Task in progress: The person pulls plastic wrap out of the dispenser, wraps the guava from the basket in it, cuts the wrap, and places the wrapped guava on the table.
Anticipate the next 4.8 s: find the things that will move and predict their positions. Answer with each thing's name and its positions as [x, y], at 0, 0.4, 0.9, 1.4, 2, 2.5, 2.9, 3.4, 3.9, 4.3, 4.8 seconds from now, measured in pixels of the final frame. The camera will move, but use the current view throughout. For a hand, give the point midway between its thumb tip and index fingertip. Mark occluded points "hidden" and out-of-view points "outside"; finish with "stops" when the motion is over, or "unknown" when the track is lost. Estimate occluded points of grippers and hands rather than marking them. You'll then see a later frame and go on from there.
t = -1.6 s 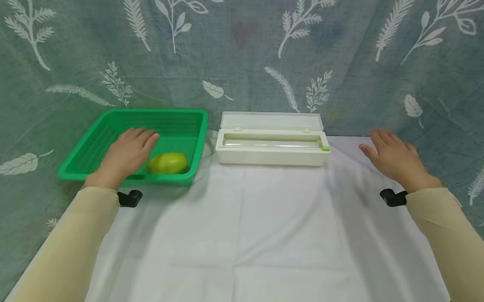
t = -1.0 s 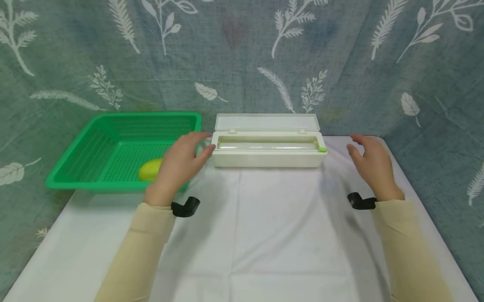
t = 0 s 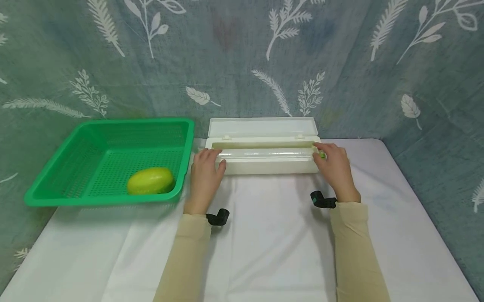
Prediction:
left hand: [215, 154] [216, 154] [213, 153] [212, 150] [213, 147] [215, 147] [216, 148] [215, 148] [213, 148] stops
right hand: [305, 148] [298, 152] [297, 154] [296, 153] [280, 153] [260, 153] [239, 157] [259, 148] [271, 146] [287, 144] [298, 142]

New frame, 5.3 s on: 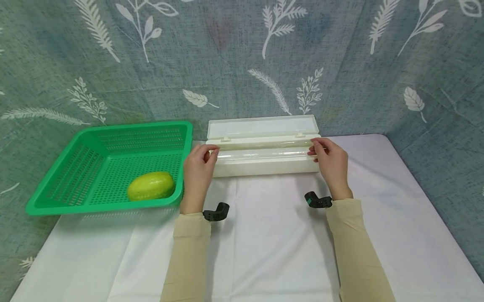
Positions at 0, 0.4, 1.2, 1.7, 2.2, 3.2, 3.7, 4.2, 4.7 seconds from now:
clear plastic wrap: [264, 152] [264, 152] [265, 147] [267, 147] [268, 146] [270, 142] stops
left hand: [209, 149] [209, 146] [208, 143] [205, 140] [205, 137] [202, 133] [200, 132] [194, 131] [190, 130]
right hand: [304, 141] [305, 141] [309, 134] [314, 132] [319, 129] [326, 122] [331, 120] [334, 119] [338, 119]

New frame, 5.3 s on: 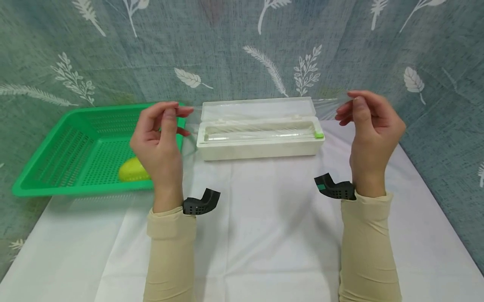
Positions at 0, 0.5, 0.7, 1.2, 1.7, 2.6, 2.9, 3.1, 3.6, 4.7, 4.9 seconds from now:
clear plastic wrap: [265, 118] [263, 117] [263, 118] [265, 119] [266, 122] [267, 127] [267, 129] [266, 131] [267, 156] [269, 203] [269, 205]
left hand: [167, 105] [161, 106] [157, 106] [151, 108] [142, 112] [143, 125] [142, 125] [147, 131] [156, 174] [199, 265] [203, 265]
right hand: [341, 96] [352, 98] [356, 99] [371, 100] [382, 101] [394, 112] [388, 111] [384, 116] [377, 140] [342, 240] [335, 241]

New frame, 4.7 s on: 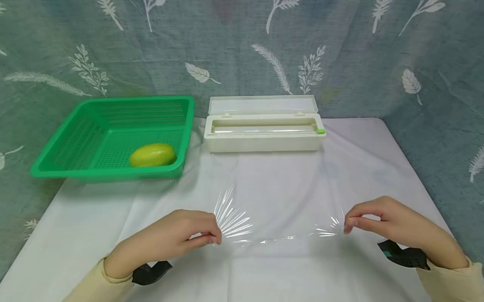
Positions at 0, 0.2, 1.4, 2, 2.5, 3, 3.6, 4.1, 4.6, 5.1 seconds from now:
left hand: [208, 242] [211, 244] [215, 237] [211, 234] [207, 199] [213, 176] [185, 147] [149, 135] [143, 139] [153, 151]
right hand: [341, 224] [334, 226] [321, 231] [323, 236] [323, 239] stops

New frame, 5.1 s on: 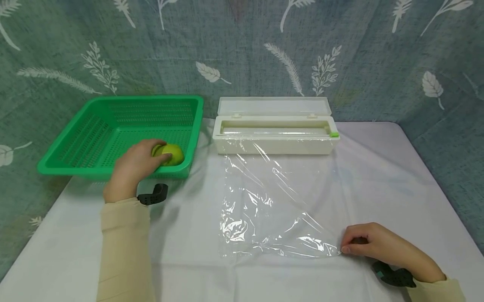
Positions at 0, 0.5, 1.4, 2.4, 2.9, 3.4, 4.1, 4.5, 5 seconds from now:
green guava: [168, 155] [171, 155] [172, 150] [165, 138] [176, 127] [244, 150] [287, 190] [286, 193] [280, 182]
clear plastic wrap: [278, 198] [277, 198] [278, 198] [276, 200] [277, 199] [277, 199] [290, 211] [292, 214] [282, 204]
left hand: [161, 150] [168, 152] [169, 151] [162, 136] [175, 125] [241, 149] [280, 191] [276, 194] [270, 185]

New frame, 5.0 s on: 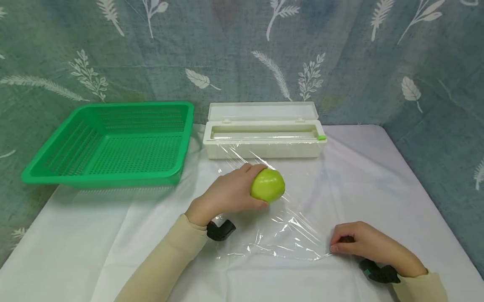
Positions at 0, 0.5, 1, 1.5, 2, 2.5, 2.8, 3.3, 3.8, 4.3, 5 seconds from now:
green guava: [267, 185] [286, 181] [285, 185] [284, 188] [284, 189] [281, 190] [280, 189] stops
clear plastic wrap: [272, 206] [276, 208] [276, 209] [275, 209] [275, 209] [272, 208] [271, 206] [283, 175] [275, 170] [277, 169] [270, 165]
left hand: [260, 188] [278, 182] [277, 186] [280, 186] [280, 188] [277, 183] [274, 183] [272, 183] [271, 185] [271, 186] [271, 179]
right hand: [324, 249] [323, 248] [324, 248] [324, 248] [326, 245] [328, 230] [320, 207] [308, 190] [296, 171] [288, 163] [278, 161]

